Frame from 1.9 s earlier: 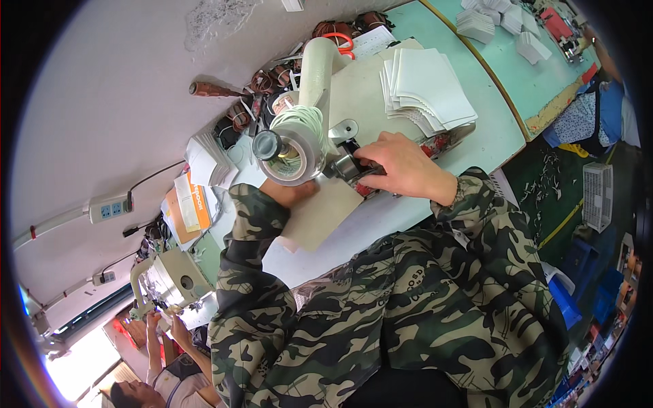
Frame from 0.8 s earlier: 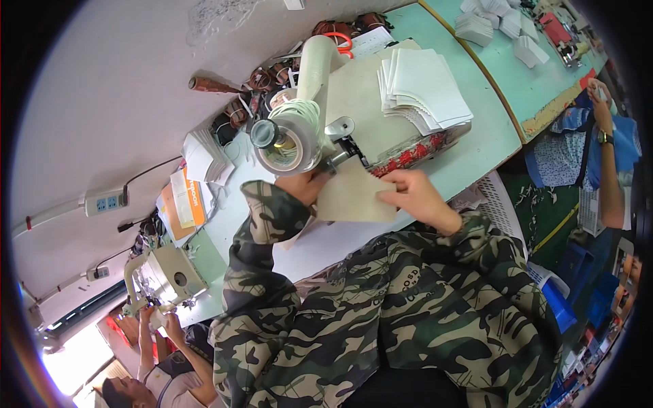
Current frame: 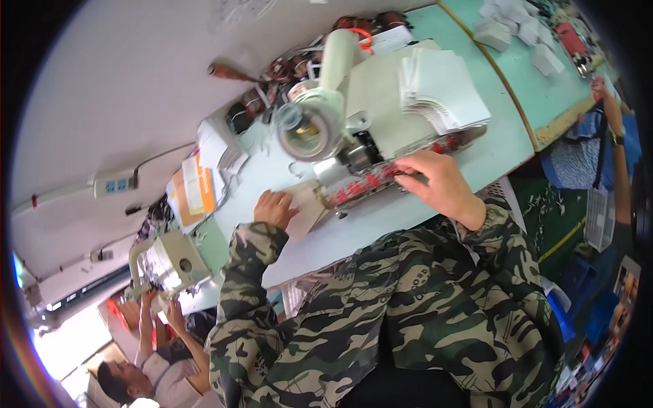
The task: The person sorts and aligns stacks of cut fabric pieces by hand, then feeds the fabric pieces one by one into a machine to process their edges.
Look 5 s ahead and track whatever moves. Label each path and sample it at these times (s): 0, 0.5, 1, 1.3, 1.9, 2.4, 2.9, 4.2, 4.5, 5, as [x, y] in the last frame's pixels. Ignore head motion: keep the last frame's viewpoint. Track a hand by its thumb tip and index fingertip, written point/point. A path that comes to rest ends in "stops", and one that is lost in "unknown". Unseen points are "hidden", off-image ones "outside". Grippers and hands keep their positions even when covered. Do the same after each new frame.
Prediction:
beige and white fabric piece: [304, 210] [303, 207] [333, 209] [352, 194] [347, 208] [444, 78] [450, 86] [450, 86] hidden hidden
beige and white fabric piece: hidden hidden hidden [312, 213] [312, 213] [312, 213] [336, 235] [389, 178] [453, 82] [453, 82]
left hand: [294, 211]/[289, 197] [290, 208]/[286, 194] [317, 188]/[317, 189] [337, 170]/[332, 170] [325, 183]/[323, 192] [290, 202]/[282, 191] [314, 211]/[314, 209] [328, 165]/[324, 172] [290, 209]/[284, 192] [289, 211]/[284, 199]
right hand: [402, 180]/[402, 164] [400, 187]/[399, 174] [383, 180]/[382, 166] [376, 160]/[371, 142] [372, 195]/[375, 191] [463, 122]/[463, 100] [389, 191]/[387, 174] [410, 185]/[406, 175] [446, 133]/[450, 110] [426, 108]/[429, 74]

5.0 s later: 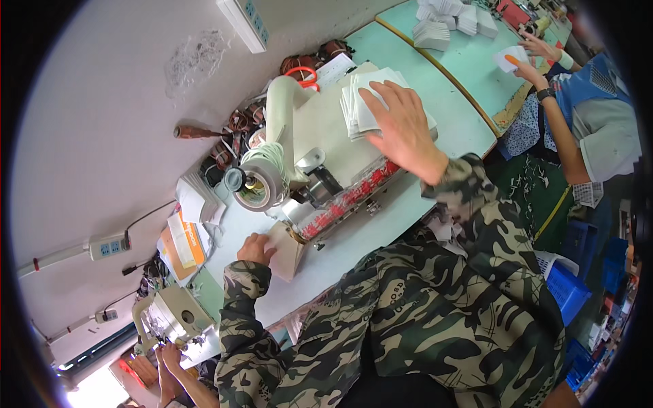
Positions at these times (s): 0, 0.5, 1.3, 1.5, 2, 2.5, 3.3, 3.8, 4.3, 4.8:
stack of cut fabric pieces: [371, 105] [371, 105] [371, 105] [371, 105] [371, 105] [371, 105] [369, 93] [399, 90] [447, 122] [448, 135]
beige and white fabric piece: [284, 250] [310, 249] [337, 226] [323, 238] [338, 214] [391, 103] hidden hidden hidden hidden
beige and white fabric piece: hidden hidden [288, 255] [288, 255] [288, 255] [288, 255] [288, 255] [288, 255] [288, 255] [306, 243]
left hand: [273, 251]/[266, 240] [297, 237]/[298, 237] [302, 229]/[315, 237] [296, 225]/[302, 235] [298, 201]/[293, 194] [275, 240]/[267, 233] [274, 237]/[271, 234] [273, 235]/[268, 231] [272, 241]/[267, 239] [296, 217]/[293, 224]
right hand: [372, 130]/[367, 98] [335, 236]/[336, 227] [351, 204]/[351, 194] [343, 223]/[348, 218] [363, 214]/[361, 208] [366, 198]/[362, 179] [393, 109]/[382, 72] [407, 110]/[413, 68] [451, 122]/[449, 115] [351, 207]/[343, 185]

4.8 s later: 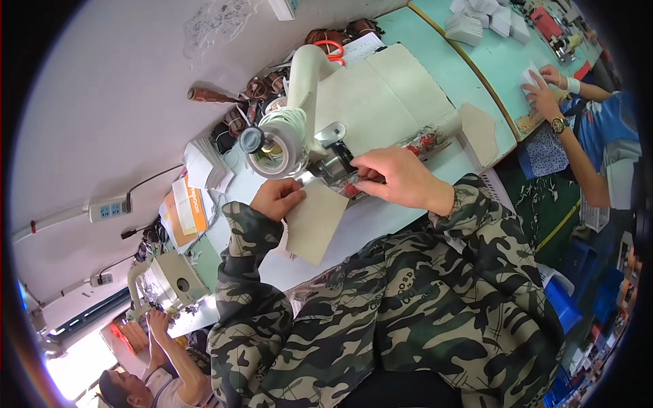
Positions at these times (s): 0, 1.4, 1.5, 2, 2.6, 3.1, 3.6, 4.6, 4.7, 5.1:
beige and white fabric piece: [314, 220] [358, 103] [400, 84] [400, 84] [400, 84] [400, 84] hidden hidden hidden hidden
beige and white fabric piece: hidden [287, 228] [287, 228] [314, 229] [352, 206] [330, 200] [406, 87] [406, 87] [403, 86] [408, 89]
beige and white fabric piece: hidden hidden hidden hidden hidden [288, 229] [288, 229] [288, 229] [286, 225] [313, 221]
left hand: [307, 192]/[303, 199] [281, 196]/[273, 189] [276, 216]/[267, 205] [299, 211]/[300, 212] [315, 204]/[318, 212] [308, 175]/[304, 163] [279, 224]/[270, 214] [275, 219]/[271, 211] [273, 219]/[272, 212] [312, 193]/[312, 194]
right hand: [366, 188]/[361, 164] [377, 126]/[367, 116] [392, 120]/[387, 112] [363, 182]/[361, 170] [355, 187]/[357, 179] [358, 178]/[348, 157] [379, 159]/[377, 144] [394, 128]/[406, 104] [410, 100]/[424, 73] [357, 178]/[355, 158]

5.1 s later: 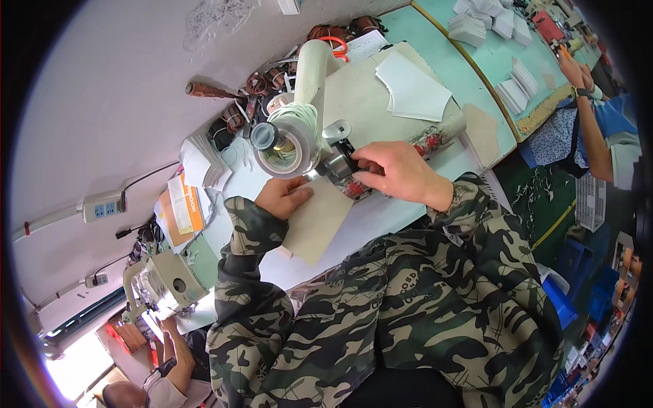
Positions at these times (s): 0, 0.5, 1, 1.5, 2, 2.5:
beige and white fabric piece: [316, 220] [351, 214] [313, 212] [391, 69] [415, 86] [415, 86]
beige and white fabric piece: hidden [287, 228] [287, 228] [287, 228] [303, 254] [368, 198]
left hand: [313, 192]/[313, 192] [317, 207]/[319, 215] [301, 179]/[306, 174] [280, 211]/[269, 201] [288, 227]/[290, 226] [319, 179]/[314, 189]
right hand: [361, 176]/[359, 157] [355, 190]/[358, 187] [357, 187]/[358, 177] [405, 115]/[396, 91] [377, 181]/[376, 164] [357, 176]/[351, 157]

